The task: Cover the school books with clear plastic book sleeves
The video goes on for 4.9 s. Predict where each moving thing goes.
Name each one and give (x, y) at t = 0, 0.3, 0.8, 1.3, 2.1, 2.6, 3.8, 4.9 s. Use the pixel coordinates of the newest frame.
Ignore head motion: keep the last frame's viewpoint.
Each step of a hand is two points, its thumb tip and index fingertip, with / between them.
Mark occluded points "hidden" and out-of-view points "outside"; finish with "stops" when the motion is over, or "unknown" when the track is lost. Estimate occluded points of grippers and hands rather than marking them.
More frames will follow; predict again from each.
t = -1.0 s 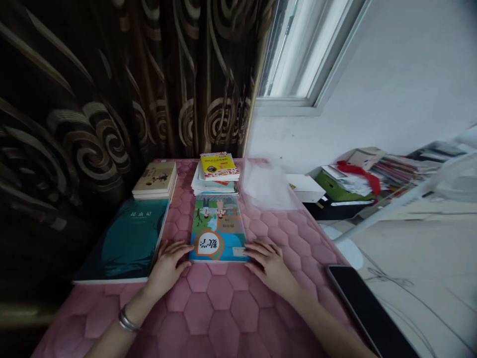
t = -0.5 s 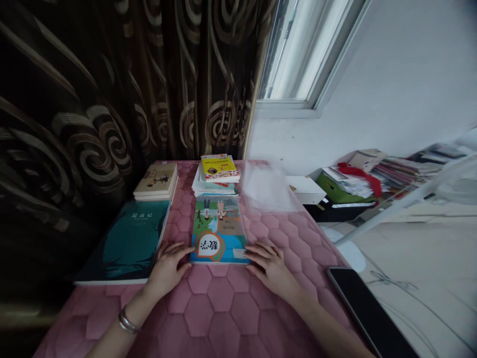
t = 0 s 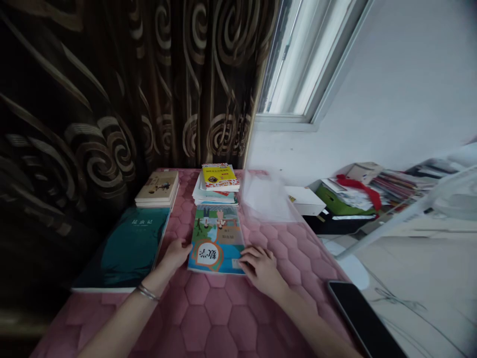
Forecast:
blue-green math textbook in clear cover: (217, 239) (218, 237) (218, 243) (218, 230) stops
left hand: (191, 244)/(190, 244) (197, 245)/(195, 246) (192, 222)/(197, 220) unknown
right hand: (242, 262)/(239, 265) (236, 245)/(235, 249) (242, 216)/(240, 220) (246, 217)/(245, 222) (250, 236)/(246, 238) (251, 242)/(246, 243) (234, 251)/(236, 252) (229, 255)/(229, 248)

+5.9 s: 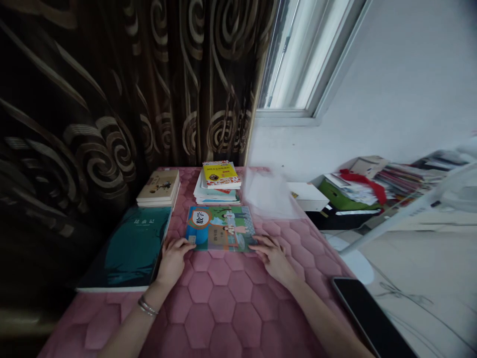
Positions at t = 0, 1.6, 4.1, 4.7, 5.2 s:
blue-green math textbook in clear cover: (220, 228) (220, 246) (221, 229) (224, 216) (222, 241)
left hand: (177, 254)/(196, 247) (187, 235)/(196, 232) (202, 217)/(200, 221) (195, 217)/(197, 215) (198, 232)/(198, 222)
right hand: (260, 251)/(248, 249) (239, 232)/(242, 238) (242, 218)/(241, 224) (250, 222)/(244, 222) (245, 233)/(243, 235)

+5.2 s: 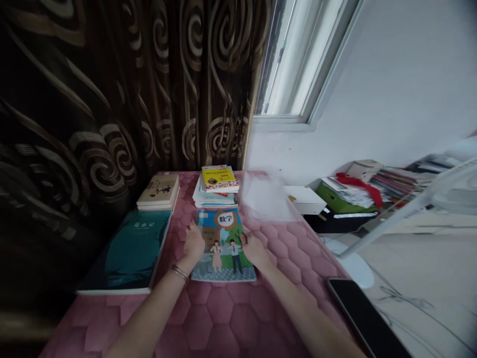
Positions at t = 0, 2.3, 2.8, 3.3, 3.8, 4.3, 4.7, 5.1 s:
blue-green math textbook in clear cover: (221, 244) (223, 236) (216, 220) (141, 249) stops
left hand: (198, 235)/(198, 225) (204, 227)/(200, 233) (198, 214)/(194, 215) (115, 241)/(115, 239) (107, 249)/(108, 242) (110, 249)/(110, 248) (110, 248)/(110, 252) (110, 247)/(109, 253)

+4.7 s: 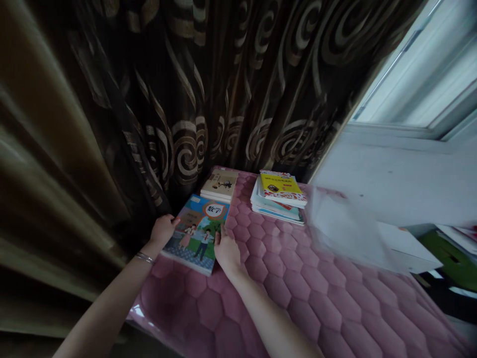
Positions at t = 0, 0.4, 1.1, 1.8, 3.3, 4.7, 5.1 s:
clear plastic book sleeve: hidden hidden hidden hidden (344, 220) (307, 288) (300, 287)
left hand: (178, 219)/(176, 222) (178, 219)/(175, 222) (159, 237)/(164, 235) (163, 252)/(166, 234) (256, 246)/(255, 235) (247, 240)/(249, 232) (247, 248)/(249, 239)
right hand: (219, 234)/(223, 224) (218, 234)/(221, 224) (203, 270)/(208, 247) (203, 270)/(207, 247) (351, 242)/(341, 240) (308, 321)/(291, 299) (329, 316)/(327, 291)

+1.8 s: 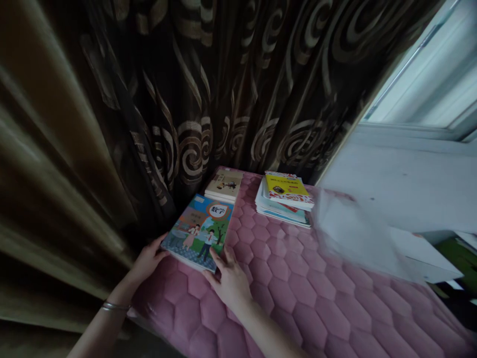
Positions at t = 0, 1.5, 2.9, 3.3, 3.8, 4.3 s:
clear plastic book sleeve: hidden (354, 223) (315, 293) (308, 291) (306, 288) (307, 280)
left hand: (166, 251)/(169, 233) (260, 248)/(259, 237) (251, 242)/(253, 233) (251, 250)/(253, 240) (272, 284)/(277, 264) (295, 290)/(301, 268)
right hand: (206, 271)/(210, 247) (360, 247)/(350, 245) (313, 327)/(296, 304) (336, 323)/(334, 297) (340, 327)/(338, 300) unknown

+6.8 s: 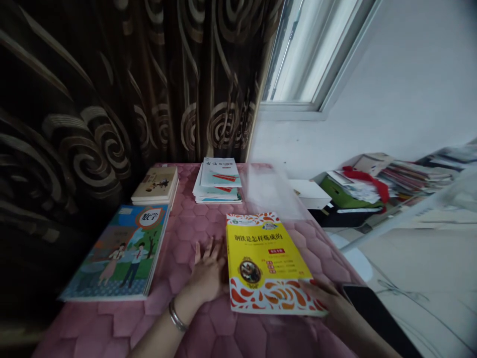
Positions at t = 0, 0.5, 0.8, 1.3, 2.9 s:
left hand: (234, 284)/(231, 254) (230, 279)/(225, 250) (244, 315)/(230, 253) (236, 293)/(232, 252) (243, 320)/(234, 255)
right hand: (295, 280)/(285, 275) (289, 285)/(284, 285) (280, 263)/(285, 276) (282, 267)/(284, 275) (287, 267)/(289, 281)

